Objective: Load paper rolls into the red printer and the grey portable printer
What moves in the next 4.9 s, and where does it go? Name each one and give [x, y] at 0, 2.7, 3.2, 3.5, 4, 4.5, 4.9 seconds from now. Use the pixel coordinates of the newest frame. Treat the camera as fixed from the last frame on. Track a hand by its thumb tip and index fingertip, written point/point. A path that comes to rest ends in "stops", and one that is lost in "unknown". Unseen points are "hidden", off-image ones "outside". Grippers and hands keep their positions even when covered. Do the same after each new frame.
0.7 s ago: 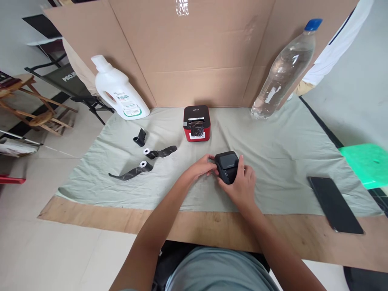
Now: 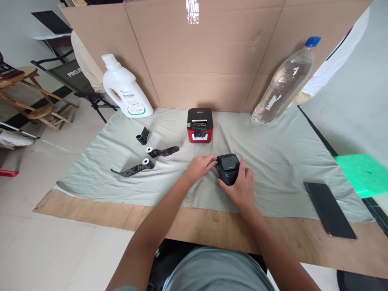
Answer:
grey portable printer: [228, 168] [213, 155] [213, 155] [213, 155] [227, 172] stops
thin black paper roll: [142, 137] [142, 137] [135, 133] [177, 145] [233, 165] [229, 163] [229, 166]
right hand: [220, 177]/[243, 158] [151, 134]/[150, 124] [125, 126]/[134, 127] [169, 133]/[183, 138] [237, 160]/[239, 162] [231, 159]/[227, 155] [229, 146]/[231, 135]

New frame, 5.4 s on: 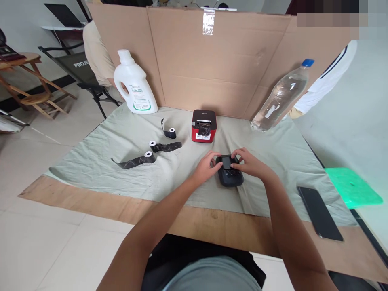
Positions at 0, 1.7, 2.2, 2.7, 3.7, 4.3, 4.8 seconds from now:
grey portable printer: [230, 171] [241, 132] stops
red printer with black lid: [204, 126] [205, 125] [216, 148] [217, 160] stops
left hand: [221, 164]/[222, 157] [198, 130]/[195, 120] [204, 163]/[200, 143] [206, 176]/[202, 155] [206, 174]/[206, 165] stops

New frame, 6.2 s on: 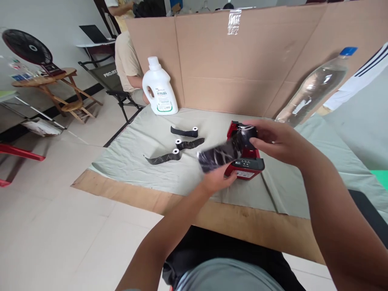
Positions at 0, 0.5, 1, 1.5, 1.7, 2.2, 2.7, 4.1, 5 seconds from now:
red printer with black lid: [246, 158] [241, 146] [240, 147] [239, 153] [242, 155] [245, 147] [250, 150] [247, 155] [243, 155]
black paper roll with plain tail: [193, 132] [189, 131] [185, 131] [191, 120] [214, 125] [243, 166] [249, 168] [246, 162] [244, 147]
black paper roll with scratched tail: [242, 139] [175, 130] [187, 139] stops
left hand: [235, 171]/[237, 160] [235, 172]/[233, 169] [236, 171]/[234, 169] [234, 170]/[237, 159] [233, 169]/[235, 159] [238, 176]/[235, 167] [239, 174]/[235, 157] [246, 177]/[253, 173] [230, 150]/[229, 140]
right hand: [250, 141]/[240, 128] [179, 131]/[177, 124] [187, 132]/[186, 128] [194, 117]/[195, 122] [215, 116]/[218, 126] [255, 176]/[249, 172] [251, 159]/[245, 159] [262, 133]/[259, 136] [258, 153]/[258, 141]

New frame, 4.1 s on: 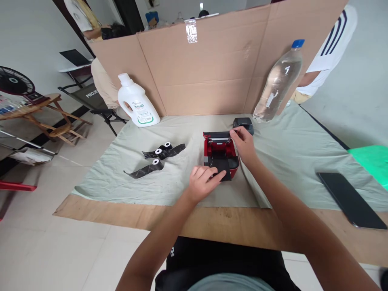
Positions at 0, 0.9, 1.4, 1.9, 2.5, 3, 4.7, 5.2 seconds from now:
red printer with black lid: [220, 155] [220, 155] [220, 154] [221, 154] [221, 155] [221, 156] [215, 119] [209, 123]
black paper roll with plain tail: [219, 162] [211, 128] stops
left hand: [220, 177]/[226, 173] [207, 152]/[206, 142] [207, 154]/[206, 144] [207, 155]/[206, 145] [208, 156]/[206, 144] [206, 154]/[214, 148] [214, 125]/[207, 115] [207, 126]/[203, 120]
right hand: [231, 132]/[231, 134] [233, 151]/[233, 139] [232, 151]/[232, 138] [233, 154]/[233, 141] [233, 156]/[232, 142] [234, 153]/[233, 142] [228, 120]/[223, 111] unknown

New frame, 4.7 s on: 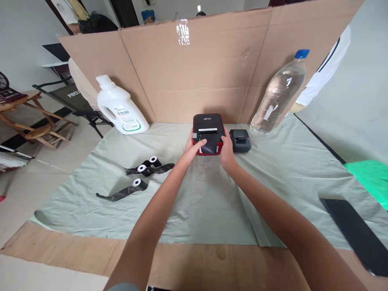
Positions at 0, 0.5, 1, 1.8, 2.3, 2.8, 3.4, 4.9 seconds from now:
grey portable printer: [240, 141] [240, 141] [238, 140] [232, 181] [234, 182] [234, 181] [234, 181] [232, 177]
thin black paper roll: hidden hidden hidden hidden hidden hidden [233, 178] [165, 138]
left hand: [206, 140]/[199, 126] [199, 139]/[195, 130] [191, 142]/[184, 135] [217, 191]/[221, 177] [210, 191]/[220, 179] [211, 193]/[222, 179] [217, 187]/[220, 165] [165, 143]/[162, 133]

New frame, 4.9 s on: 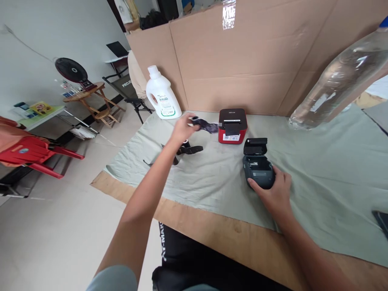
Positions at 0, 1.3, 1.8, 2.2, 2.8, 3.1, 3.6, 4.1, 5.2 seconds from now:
thin black paper roll: [199, 123] [182, 133] stops
black paper roll with scratched tail: hidden [213, 136] [270, 158] [264, 165] [261, 165] [263, 171] [268, 183] stops
left hand: [199, 127]/[197, 118] [216, 126]/[211, 133] [264, 170]/[253, 157] [268, 197]/[272, 187] [262, 191]/[269, 187] [265, 197]/[269, 196] [262, 200]/[267, 202] [266, 203]/[272, 203] [268, 203]/[269, 202]
right hand: [249, 179]/[271, 165] [264, 171]/[270, 158] [272, 161]/[265, 157] [263, 161]/[254, 157] [261, 158]/[259, 155] [265, 145]/[258, 139] [270, 166]/[264, 165] [271, 160]/[265, 161] [257, 168]/[259, 154]

